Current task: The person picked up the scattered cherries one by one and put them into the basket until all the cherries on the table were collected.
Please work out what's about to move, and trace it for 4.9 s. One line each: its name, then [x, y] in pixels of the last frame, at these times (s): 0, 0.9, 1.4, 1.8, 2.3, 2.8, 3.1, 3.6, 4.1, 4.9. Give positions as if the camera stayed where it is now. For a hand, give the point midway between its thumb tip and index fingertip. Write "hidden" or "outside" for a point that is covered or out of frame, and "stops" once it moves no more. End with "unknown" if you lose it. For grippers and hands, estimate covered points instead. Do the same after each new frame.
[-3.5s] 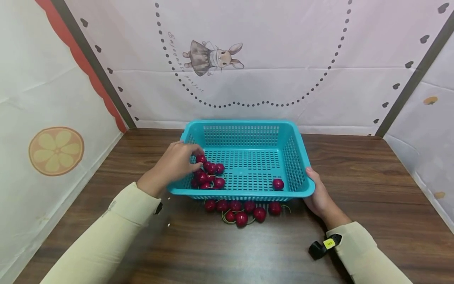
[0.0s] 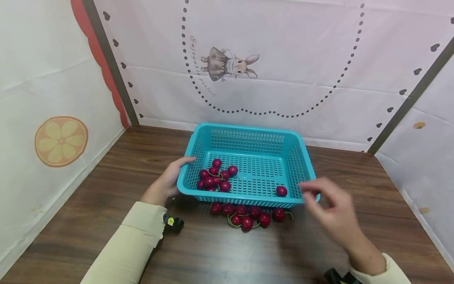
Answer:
red cherry: [279, 215] [286, 219] [285, 225] [280, 213] [277, 173] [273, 181] [272, 183] [270, 188] stops
right hand: [291, 189] [277, 217] [274, 225] [269, 214] [263, 176] [259, 183] [258, 184] [256, 178] [253, 223] [256, 223]

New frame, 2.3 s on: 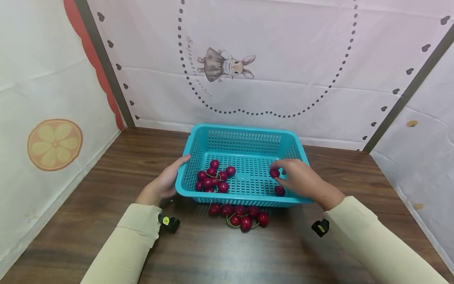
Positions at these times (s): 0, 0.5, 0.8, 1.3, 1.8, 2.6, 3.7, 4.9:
red cherry: [275, 173] [271, 181] [270, 183] [269, 188] stops
red cherry: [263, 219] [263, 219] [263, 219] [263, 219] [263, 219] [266, 223] [276, 172] [274, 181]
right hand: [261, 176] [257, 183] [256, 184] [254, 179] [252, 223] [255, 223] [264, 175] [261, 181]

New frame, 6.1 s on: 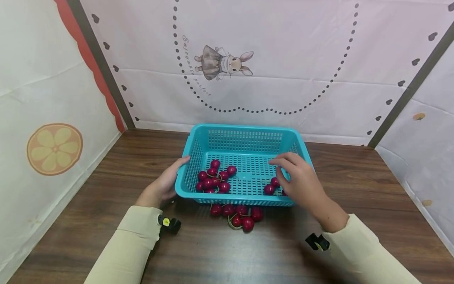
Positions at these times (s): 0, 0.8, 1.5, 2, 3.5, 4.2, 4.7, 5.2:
red cherry: [257, 214] hidden hidden [255, 217] [265, 207] [283, 170] [279, 175] [278, 179]
right hand: [260, 169] [234, 220] [241, 219] [244, 218] [250, 210] [267, 173] [268, 178] [267, 181]

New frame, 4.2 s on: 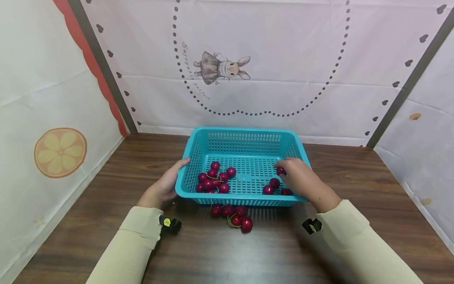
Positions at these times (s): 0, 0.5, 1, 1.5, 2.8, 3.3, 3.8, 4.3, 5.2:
red cherry: [281, 170] [278, 175] [276, 179] [282, 186] stops
right hand: [266, 173] [267, 178] [266, 182] [262, 170] [233, 225] [235, 224] [235, 227] [235, 231] [227, 222]

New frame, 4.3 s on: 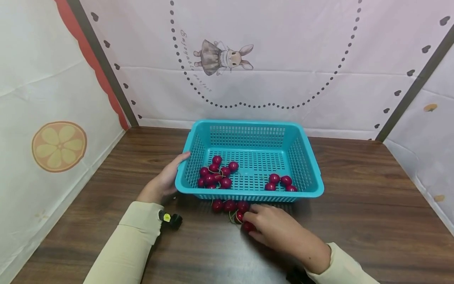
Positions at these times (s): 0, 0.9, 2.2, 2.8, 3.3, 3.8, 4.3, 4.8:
red cherry: [248, 226] [240, 218] [275, 163] [276, 172] [275, 175] [276, 176] stops
right hand: [237, 228] [229, 220] [262, 166] [265, 172] [265, 175] [262, 165] [249, 166] [221, 226]

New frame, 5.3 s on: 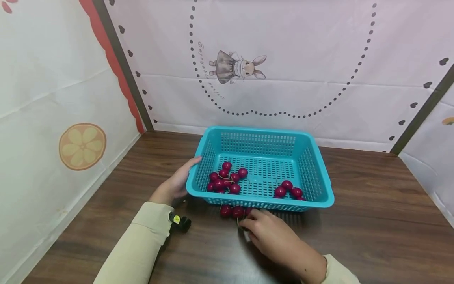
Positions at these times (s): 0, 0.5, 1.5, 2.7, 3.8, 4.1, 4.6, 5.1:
red cherry: hidden hidden [249, 221] [290, 179] [287, 191] stops
right hand: [235, 229] [236, 231] [234, 221] [274, 184] [272, 173] [265, 171] [233, 218] [231, 232]

